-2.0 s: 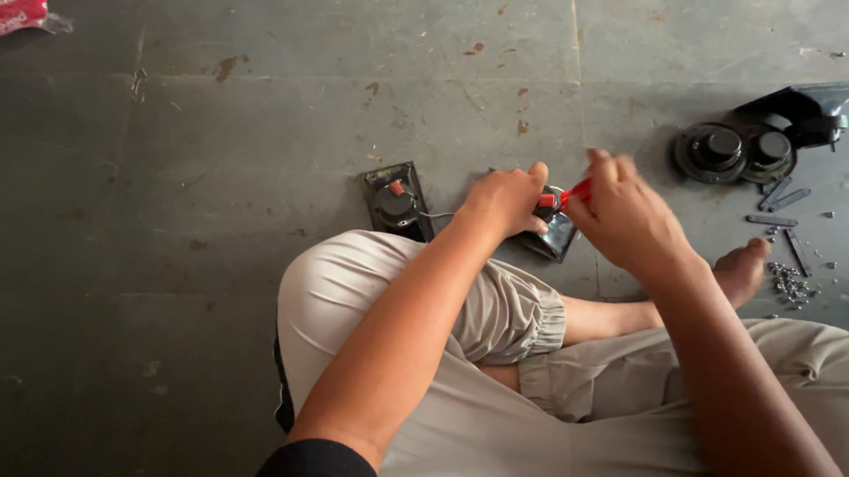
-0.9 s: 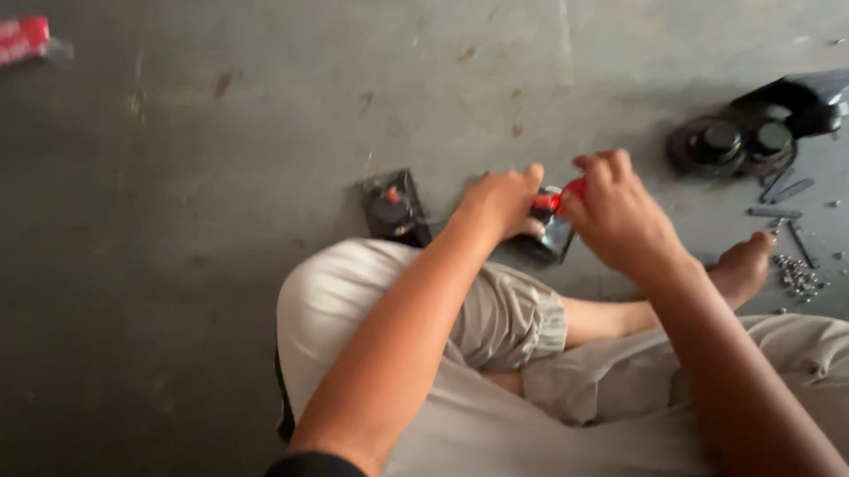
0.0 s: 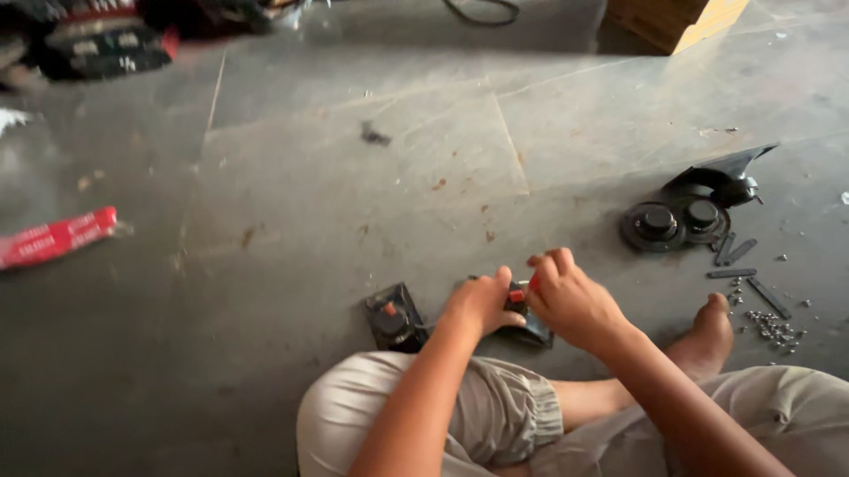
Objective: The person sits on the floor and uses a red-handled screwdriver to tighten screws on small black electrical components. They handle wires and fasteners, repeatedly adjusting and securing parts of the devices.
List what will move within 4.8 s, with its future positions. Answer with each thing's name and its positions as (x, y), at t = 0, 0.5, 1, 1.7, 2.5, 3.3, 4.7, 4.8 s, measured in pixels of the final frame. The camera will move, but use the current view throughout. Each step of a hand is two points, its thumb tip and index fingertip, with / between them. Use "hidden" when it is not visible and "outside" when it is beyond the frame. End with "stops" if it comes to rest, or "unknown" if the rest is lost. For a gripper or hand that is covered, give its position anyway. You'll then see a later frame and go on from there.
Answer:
red-handled screwdriver: (535, 284) (526, 290) (532, 288) (541, 282) (544, 279) (544, 294) (571, 291) (576, 290)
black rectangular horn tweeter with white wires: (520, 310) (516, 313) (518, 315) (524, 310) (529, 309) (533, 310) (551, 302) (550, 300)
left hand: (523, 323)/(500, 283) (517, 324)/(495, 284) (521, 324)/(497, 285) (524, 320)/(501, 281) (527, 320)/(502, 280) (529, 318)/(506, 279) (552, 310)/(531, 270) (552, 309)/(532, 270)
right hand: (529, 297)/(531, 279) (515, 300)/(519, 262) (529, 295)/(527, 259) (535, 291)/(544, 274) (537, 288)/(532, 255) (563, 294)/(557, 282) (596, 279)/(589, 274) (573, 279)/(579, 277)

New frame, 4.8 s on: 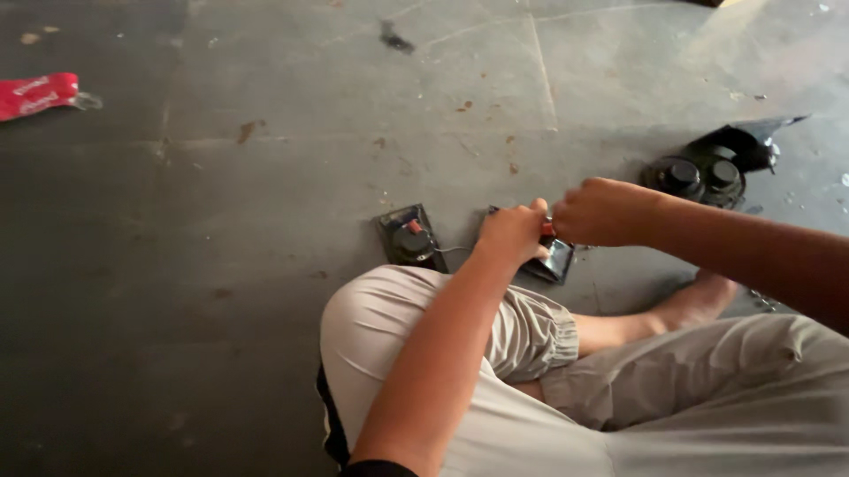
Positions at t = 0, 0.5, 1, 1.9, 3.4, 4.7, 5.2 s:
red-handled screwdriver: (574, 239) (595, 238) (568, 234) (588, 236) (628, 303) stops
black rectangular horn tweeter with white wires: (545, 246) (550, 248) (553, 245) (550, 247) (510, 237) (516, 237) (498, 233)
left hand: (545, 256)/(533, 215) (552, 254)/(541, 211) (554, 254)/(543, 212) (547, 247)/(543, 210) (499, 243)/(524, 206) (496, 245)/(510, 210) (471, 209)/(489, 177)
right hand: (575, 228)/(580, 227) (577, 244)/(608, 245) (597, 225)/(584, 218) (582, 226)/(604, 242) (564, 228)/(559, 221) (543, 207)/(543, 201) (559, 194)/(561, 190)

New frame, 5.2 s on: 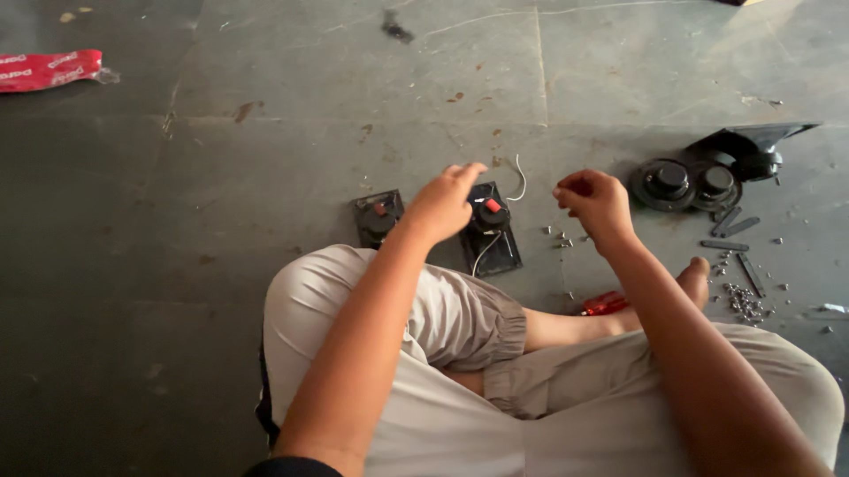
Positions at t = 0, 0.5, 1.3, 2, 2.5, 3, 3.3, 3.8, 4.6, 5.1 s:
red-handled screwdriver: (605, 305) (605, 305) (605, 305) (605, 305) (605, 305) (605, 305) (590, 267) (567, 207) (546, 212) (550, 211)
black rectangular horn tweeter with white wires: (490, 228) (488, 232) (502, 235) stops
left hand: (464, 202)/(485, 171) (496, 239)/(493, 200) (506, 247)/(513, 214) (503, 249)/(509, 219) (503, 250)/(510, 220) (499, 251)/(508, 217) (499, 245)/(509, 212) (505, 247)/(514, 212) stops
right hand: (558, 193)/(561, 190) (536, 209)/(536, 205) (533, 229)/(533, 219) (530, 235)/(530, 228) (531, 228)/(529, 226) (580, 273)/(592, 248) (588, 315)/(596, 302) (558, 221)/(573, 198) (550, 228)/(556, 198) (550, 225)/(557, 200)

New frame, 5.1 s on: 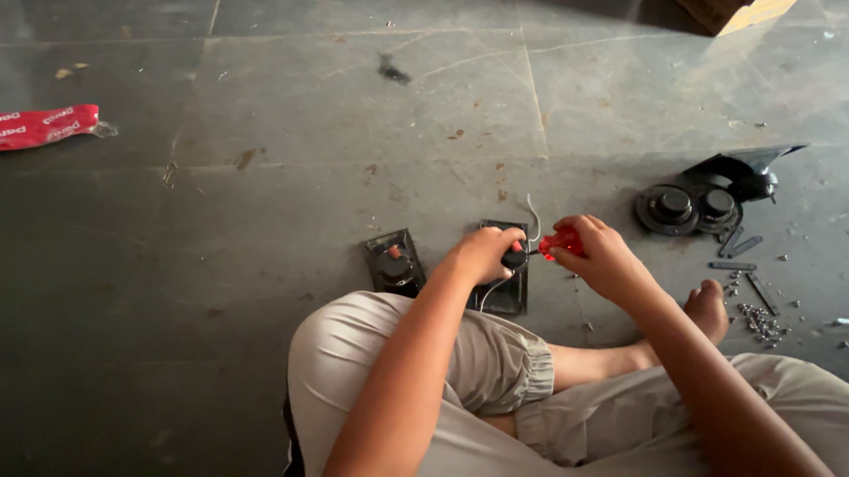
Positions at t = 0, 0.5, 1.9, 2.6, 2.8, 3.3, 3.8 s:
red-handled screwdriver: (561, 242) (556, 246) (547, 242) (545, 244) (542, 244) (545, 250) (546, 253)
right hand: (555, 252)/(559, 227) (547, 254)/(551, 230) (545, 250)/(563, 232) (541, 262)/(540, 241) (535, 248)/(538, 228) (542, 259)/(548, 233) (547, 247)/(563, 237)

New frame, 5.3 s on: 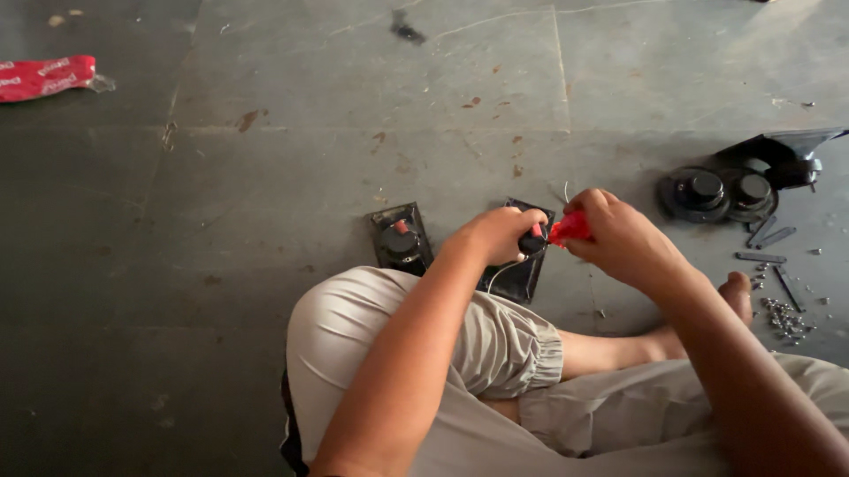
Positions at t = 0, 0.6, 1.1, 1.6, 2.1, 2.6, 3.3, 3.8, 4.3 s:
right hand: (569, 239)/(577, 210) (568, 238)/(566, 211) (569, 216)/(597, 213) (554, 224)/(584, 199) (564, 250)/(571, 214) (563, 234)/(577, 198) (572, 252)/(574, 220) (567, 229)/(583, 209) (556, 238)/(576, 203)

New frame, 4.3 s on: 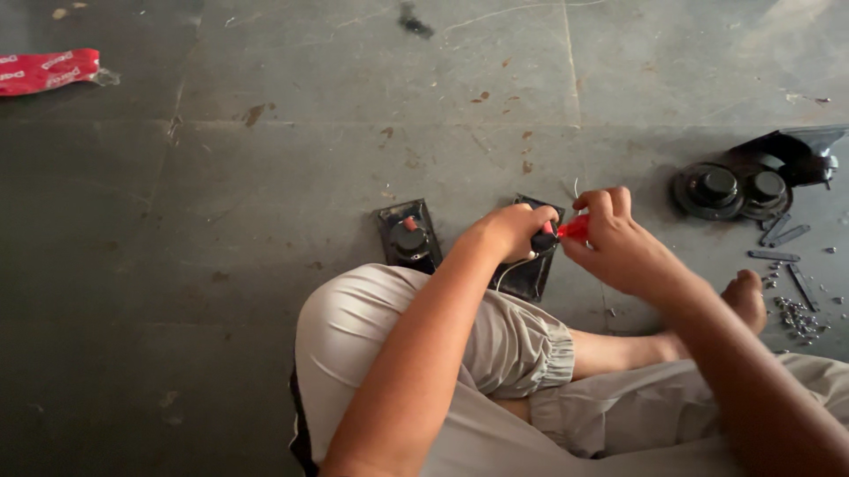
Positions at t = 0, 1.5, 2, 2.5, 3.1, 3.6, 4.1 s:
red-handled screwdriver: (576, 228) (574, 231) (568, 231) (563, 228) (593, 235) (772, 230) (761, 212)
black rectangular horn tweeter with white wires: (532, 249) (529, 249) (525, 250) (528, 250) (521, 245) (508, 237) (522, 158)
left hand: (529, 255)/(550, 225) (526, 258)/(547, 224) (522, 259)/(545, 223) (526, 259)/(548, 223) (522, 256)/(541, 187) (518, 249)/(513, 215) (533, 173)/(524, 122)
right hand: (564, 235)/(585, 200) (563, 233)/(585, 202) (564, 235)/(581, 209) (554, 232)/(583, 230) (582, 216)/(590, 235) (755, 223)/(777, 230) (758, 202)/(780, 209)

